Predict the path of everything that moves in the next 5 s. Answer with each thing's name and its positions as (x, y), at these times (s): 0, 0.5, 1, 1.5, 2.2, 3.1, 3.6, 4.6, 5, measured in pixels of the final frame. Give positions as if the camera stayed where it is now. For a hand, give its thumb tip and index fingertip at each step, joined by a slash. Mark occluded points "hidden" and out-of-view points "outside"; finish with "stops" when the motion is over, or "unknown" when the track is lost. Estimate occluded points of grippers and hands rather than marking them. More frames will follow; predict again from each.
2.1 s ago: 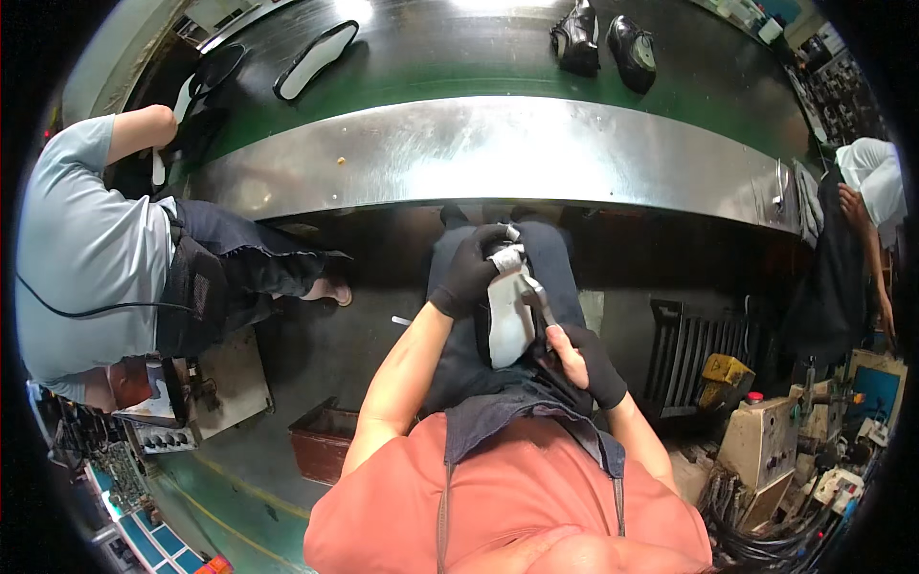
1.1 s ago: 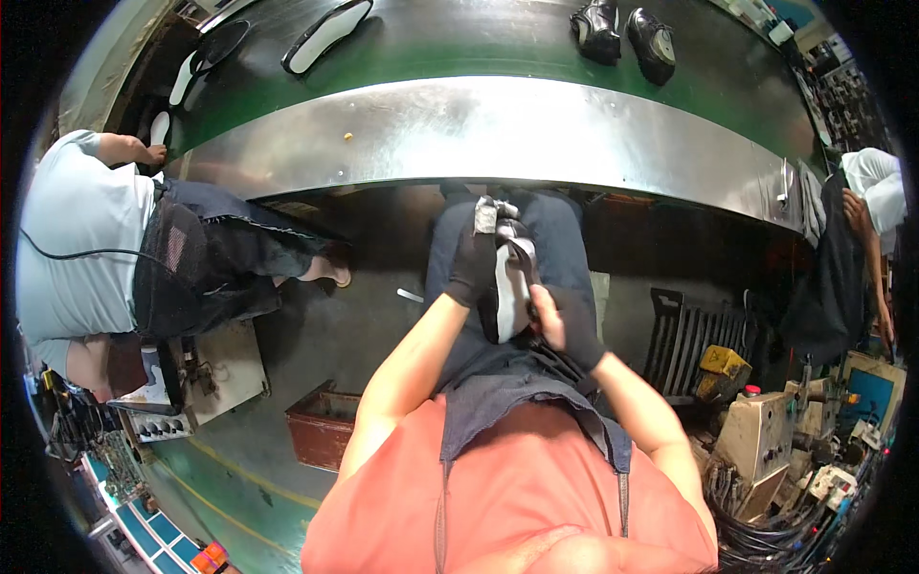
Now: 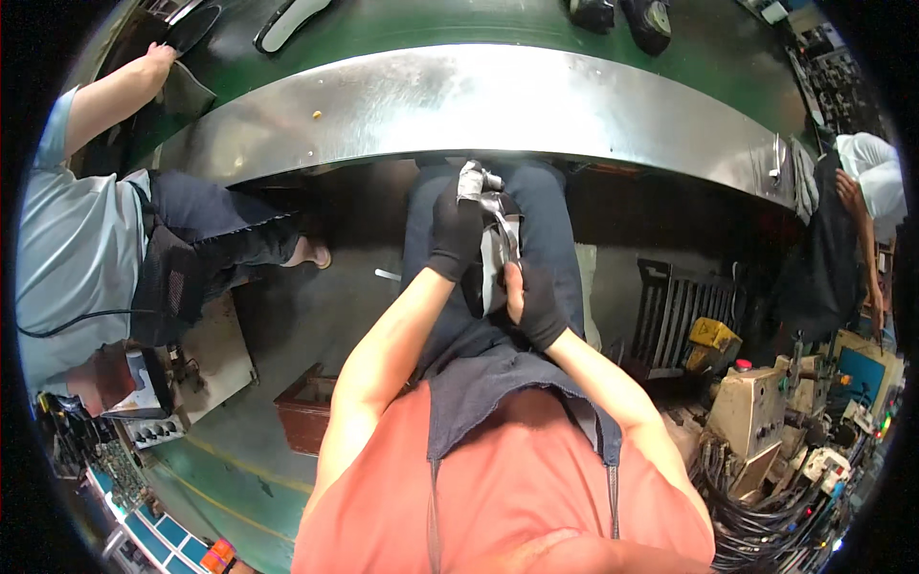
metal lasting pliers: (507, 241) (511, 254) (511, 284) (555, 394) (557, 393) (536, 230) (536, 257) (528, 292) (551, 314)
black shoe with white insole: (492, 258) (495, 257) (486, 276) (499, 350) (498, 348) (510, 250) (530, 239) (518, 251) (522, 251)
left hand: (472, 170)/(494, 182) (457, 181)/(487, 191) (438, 217)/(483, 217) (449, 309)/(508, 309) (458, 316)/(501, 296) (505, 225)/(486, 222) (526, 272)/(491, 230) (517, 307)/(479, 262) (511, 289)/(502, 275)
right hand: (508, 267)/(505, 281) (528, 264)/(496, 277) (513, 309)/(506, 309) (548, 392)/(548, 372) (547, 388)/(555, 371) (543, 249)/(526, 269) (556, 264)/(585, 261) (545, 302)/(556, 302) (567, 329)/(578, 339)

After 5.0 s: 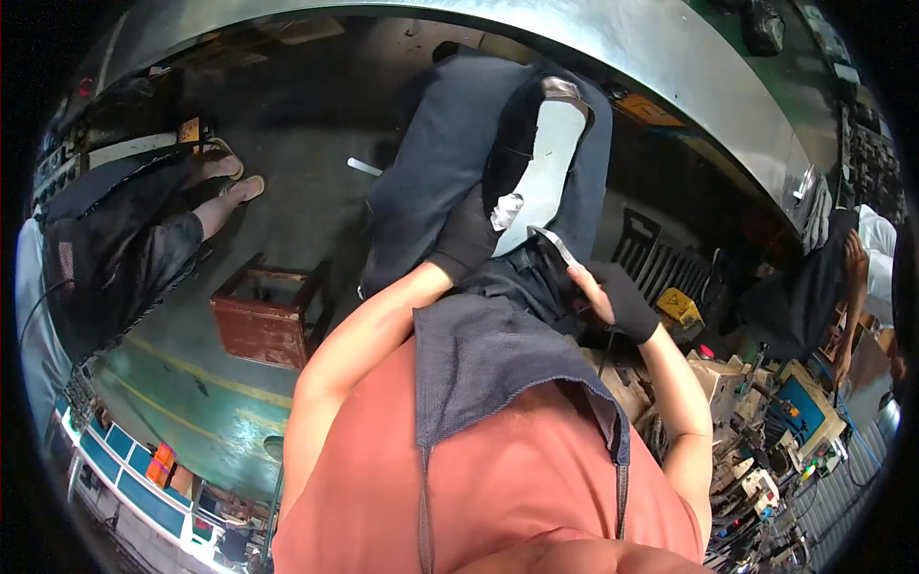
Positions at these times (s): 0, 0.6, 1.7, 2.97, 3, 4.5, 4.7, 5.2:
metal lasting pliers: (554, 247) (566, 195) (540, 203) (548, 187) (552, 186) (456, 292) (529, 215) (470, 274)
black shoe with white insole: (540, 165) (521, 180) (518, 151) (526, 158) (525, 157) (510, 154) (510, 152) (529, 149)
left hand: (517, 206)/(507, 186) (480, 252)/(463, 176) (512, 203)/(490, 165) (490, 144)/(507, 142) (490, 144)/(507, 142) (503, 196)/(492, 147) (491, 139)/(483, 134) (543, 179)/(526, 119)
right hand: (571, 271)/(576, 282) (579, 216)/(583, 213) (560, 216)/(584, 192) (574, 214)/(598, 212) (579, 212)/(602, 205) (489, 304)/(508, 273) (553, 232)/(565, 234) (516, 303)/(545, 264)

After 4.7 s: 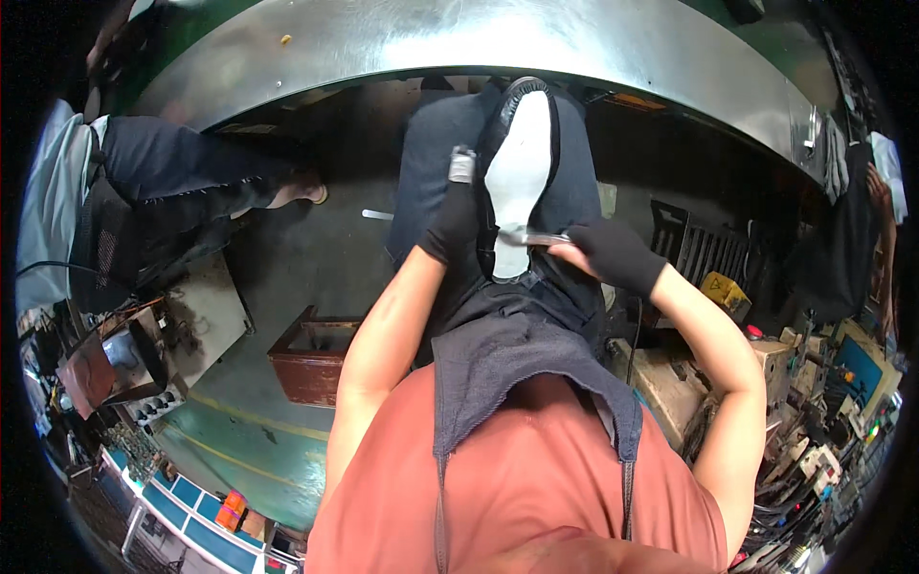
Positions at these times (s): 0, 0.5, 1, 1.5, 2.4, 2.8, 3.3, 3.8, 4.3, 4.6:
metal lasting pliers: (534, 238) (469, 309) (531, 222) (569, 213) (576, 202) (567, 197) (568, 198) (577, 186) (566, 206) (544, 189)
black shoe with white insole: (518, 175) (535, 169) (525, 178) (500, 189) outside stops
black shoe with white insole: hidden hidden hidden outside outside outside outside outside (496, 188) (511, 186)
left hand: (483, 175)/(480, 169) (536, 202)/(513, 147) (534, 227)/(499, 153) (517, 223)/(502, 176) (466, 99)/(470, 86) outside outside outside (501, 130)/(495, 96) (471, 93)/(517, 98)
right hand: (559, 250)/(574, 249) (512, 329)/(537, 287) (554, 240)/(578, 229) (572, 238)/(574, 241) (580, 226)/(580, 233) (575, 222)/(577, 232) (574, 220)/(576, 230) (583, 210)/(578, 221) (576, 238)/(563, 257) (570, 214)/(534, 215)

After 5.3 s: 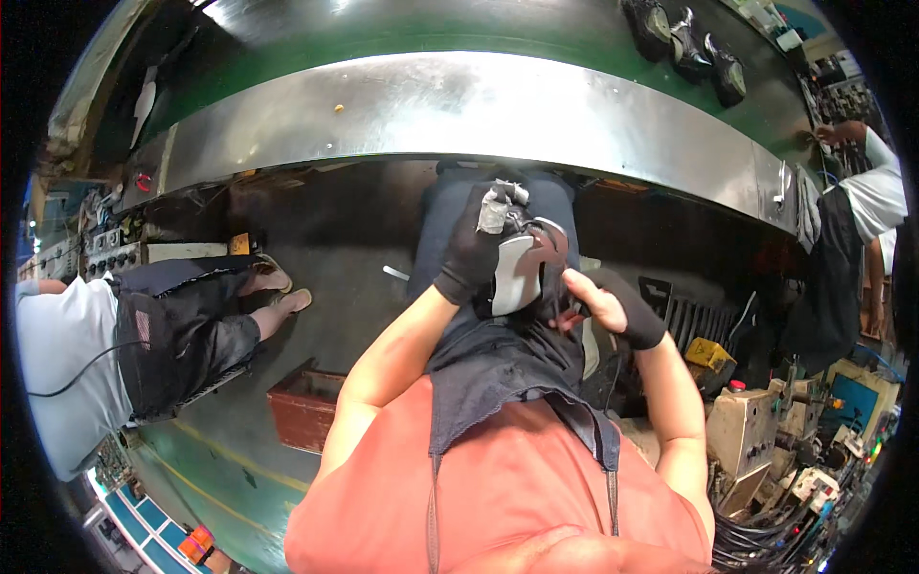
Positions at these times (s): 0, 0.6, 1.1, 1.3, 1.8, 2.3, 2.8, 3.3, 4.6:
metal lasting pliers: (547, 254) (555, 241) (530, 232) (534, 234) (535, 227) (517, 241) (526, 233) (562, 405) (546, 224)
black shoe with white insole: (515, 268) (523, 261) (507, 254) (505, 255) (511, 254) (503, 256) (509, 255) (523, 353) (528, 255)
left hand: (493, 198)/(516, 196) (501, 184)/(519, 186) (496, 165)/(515, 172) (481, 164)/(510, 175) (487, 167)/(518, 176) (475, 167)/(508, 179) (490, 173)/(515, 181) (483, 305)/(519, 309) (525, 241)/(490, 214)
right hand: (569, 271)/(545, 281) (572, 248)/(536, 271) (522, 267)/(513, 268) (549, 267)/(525, 268) (549, 256)/(538, 279) (538, 266)/(511, 265) (520, 270)/(518, 284) (547, 396)/(540, 377) (566, 237)/(548, 270)

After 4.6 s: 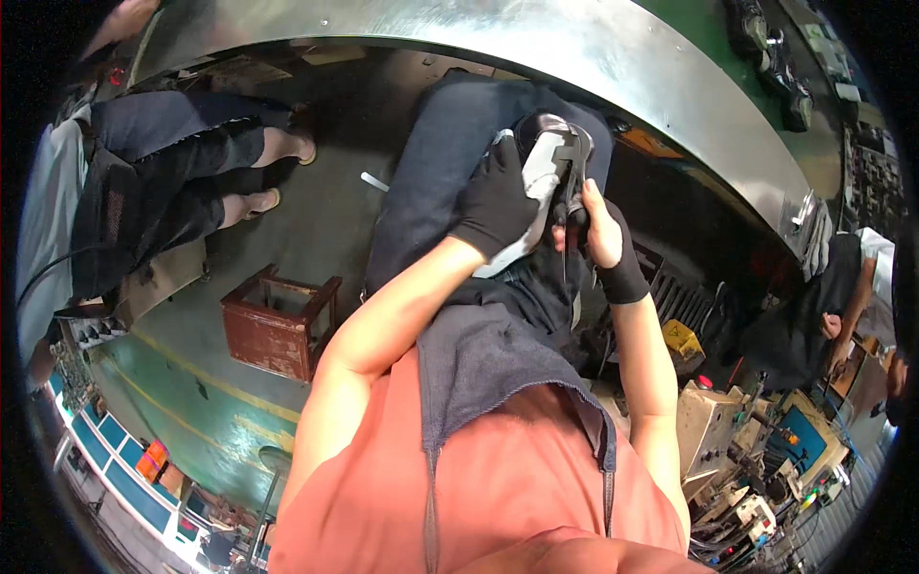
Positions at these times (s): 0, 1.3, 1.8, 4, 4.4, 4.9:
metal lasting pliers: (573, 162) (576, 218) (537, 234) (533, 215) (572, 224) (535, 235)
black shoe with white insole: (534, 191) (564, 166) (541, 189) (533, 163) (512, 156) (534, 174)
left hand: (541, 175)/(506, 134) (547, 184)/(522, 143) (518, 255)/(488, 189) (503, 212)/(490, 169) (500, 197)/(483, 160) (509, 194)/(525, 178)
right hand: (593, 183)/(561, 215) (599, 223)/(612, 255) (555, 253)/(567, 259) (554, 219)/(577, 204) (597, 237)/(612, 238) (554, 260)/(560, 265)

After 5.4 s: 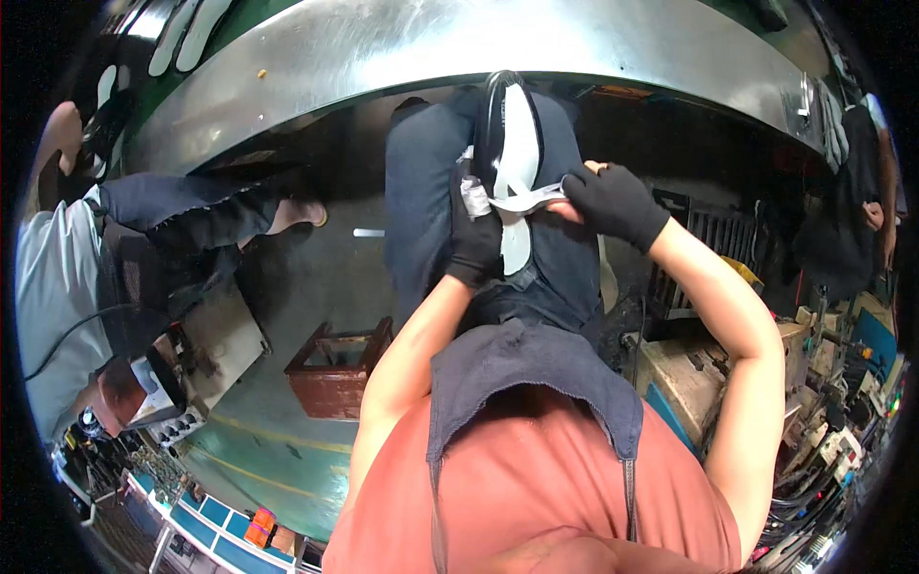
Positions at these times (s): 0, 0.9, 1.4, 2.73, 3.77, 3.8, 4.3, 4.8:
metal lasting pliers: (528, 199) (483, 266) (578, 161) (504, 180) (595, 177) (596, 177) (582, 174) (595, 186)
black shoe with white insole: (204, 32) (204, 32) (204, 32) (204, 32) (204, 32) (204, 32) (204, 32) outside
left hand: (476, 184)/(500, 176) (488, 214)/(467, 184) (513, 178)/(497, 149) (521, 217)/(496, 159) (514, 143)/(520, 114) (495, 154)/(499, 127) (403, 84)/(403, 57) (240, 15)/(220, 37)
right hand: (556, 208)/(579, 193) (516, 274)/(539, 247) (609, 193)/(625, 209) (534, 189)/(555, 187) (603, 193)/(572, 217) (604, 193)/(572, 218) (588, 190)/(563, 212) (598, 200)/(568, 227)

